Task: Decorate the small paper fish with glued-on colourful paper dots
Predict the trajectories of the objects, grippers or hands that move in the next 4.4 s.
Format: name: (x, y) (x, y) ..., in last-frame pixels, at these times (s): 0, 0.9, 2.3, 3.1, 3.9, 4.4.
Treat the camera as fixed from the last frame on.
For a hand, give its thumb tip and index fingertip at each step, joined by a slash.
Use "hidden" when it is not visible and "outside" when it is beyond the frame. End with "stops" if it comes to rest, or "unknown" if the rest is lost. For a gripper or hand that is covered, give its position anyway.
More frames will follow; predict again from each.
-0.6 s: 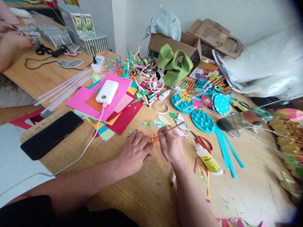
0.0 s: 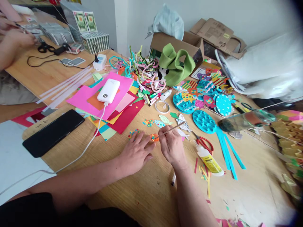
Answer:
thin wooden stick: (170, 130) (168, 129) (168, 129) (180, 128) (185, 115) (160, 126)
right hand: (161, 132)/(160, 137) (160, 132)/(159, 137) (160, 130)/(160, 137) (170, 126)/(166, 131) (171, 114)/(167, 118) (160, 123)/(153, 120)

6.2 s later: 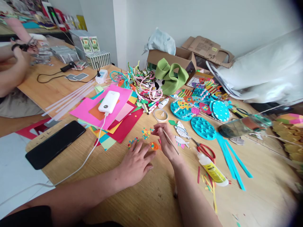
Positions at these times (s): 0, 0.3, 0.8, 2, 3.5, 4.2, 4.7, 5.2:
thin wooden stick: (169, 140) (164, 140) (167, 140) (169, 136) (196, 127) (197, 128) (179, 127) (176, 126)
right hand: (158, 129)/(154, 129) (155, 130)/(151, 130) (156, 129)/(152, 129) (160, 127)/(154, 128) (189, 120)/(176, 122) (185, 123)/(181, 123) (171, 125)/(168, 130) (165, 127)/(162, 132)

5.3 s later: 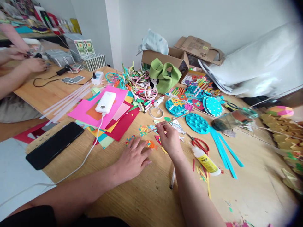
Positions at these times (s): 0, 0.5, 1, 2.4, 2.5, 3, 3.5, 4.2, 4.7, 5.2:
thin wooden stick: (168, 123) (159, 126) (165, 124) (166, 132) stops
right hand: (157, 124)/(156, 129) (151, 128)/(150, 133) (157, 124)/(155, 130) (158, 134)/(156, 140) stops

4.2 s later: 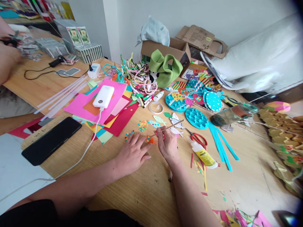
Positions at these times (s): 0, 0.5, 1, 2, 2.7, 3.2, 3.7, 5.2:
thin wooden stick: (167, 128) (166, 128) (165, 128) (165, 128) (168, 128) (167, 129) (157, 121) (155, 131)
left hand: (150, 156)/(152, 145) (150, 156)/(152, 145) (150, 156)/(152, 145) (150, 156)/(152, 145) (150, 156)/(152, 145) (150, 156)/(152, 145) (150, 156)/(152, 146) (142, 133)/(144, 134)
right hand: (158, 130)/(156, 135) (158, 130)/(156, 135) (157, 129)/(156, 134) (158, 129)/(156, 134) (159, 129)/(157, 135) (159, 130)/(157, 135) (160, 129)/(160, 135) (158, 141)/(159, 145)

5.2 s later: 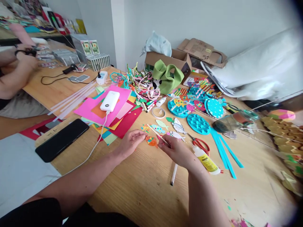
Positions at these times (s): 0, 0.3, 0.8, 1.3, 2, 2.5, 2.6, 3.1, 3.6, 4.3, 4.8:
thin wooden stick: (158, 134) (155, 135) (156, 134) (161, 126) (157, 127) (156, 127) (156, 127) (150, 131) (154, 124) (152, 123) (171, 121)
small orange paper fish with dots: (151, 141) (150, 143) (150, 143) (150, 141) (146, 139) (146, 141) (146, 141) (148, 144) (151, 155) stops
left hand: (146, 135)/(148, 136) (147, 140)/(148, 141) (147, 140)/(148, 142) (147, 139)/(150, 140) (145, 139)/(150, 138) (145, 140)/(150, 140) (145, 140)/(150, 140) (147, 139)/(150, 142) (150, 152)/(149, 157) (150, 148)/(150, 153) (149, 149)/(150, 154)
right hand: (160, 144)/(161, 147) (158, 146)/(159, 148) (156, 144)/(159, 148) (158, 140)/(159, 143) (154, 138)/(151, 140) (153, 140)/(151, 141) (152, 141)/(152, 142) (152, 141)/(153, 145) (155, 135)/(156, 139) (155, 134)/(152, 134) (168, 119)/(159, 126)

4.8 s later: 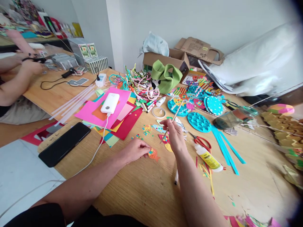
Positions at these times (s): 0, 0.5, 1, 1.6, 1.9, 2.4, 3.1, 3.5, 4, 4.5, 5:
thin wooden stick: (172, 121) (162, 116) (159, 119) (191, 137) (186, 139) (184, 140) (184, 140) (184, 141) (185, 140) (181, 136) (169, 148)
small orange paper fish with dots: (153, 154) (153, 156) (153, 156) (152, 148) stops
left hand: (152, 150)/(153, 154) (153, 152)/(153, 157) (152, 152)/(152, 157) (149, 143)/(151, 147) stops
right hand: (168, 119)/(160, 126) (152, 118)/(150, 124) (150, 119)/(148, 126) (180, 133)/(168, 139) (174, 136)/(164, 142) (170, 137)/(162, 142) unknown

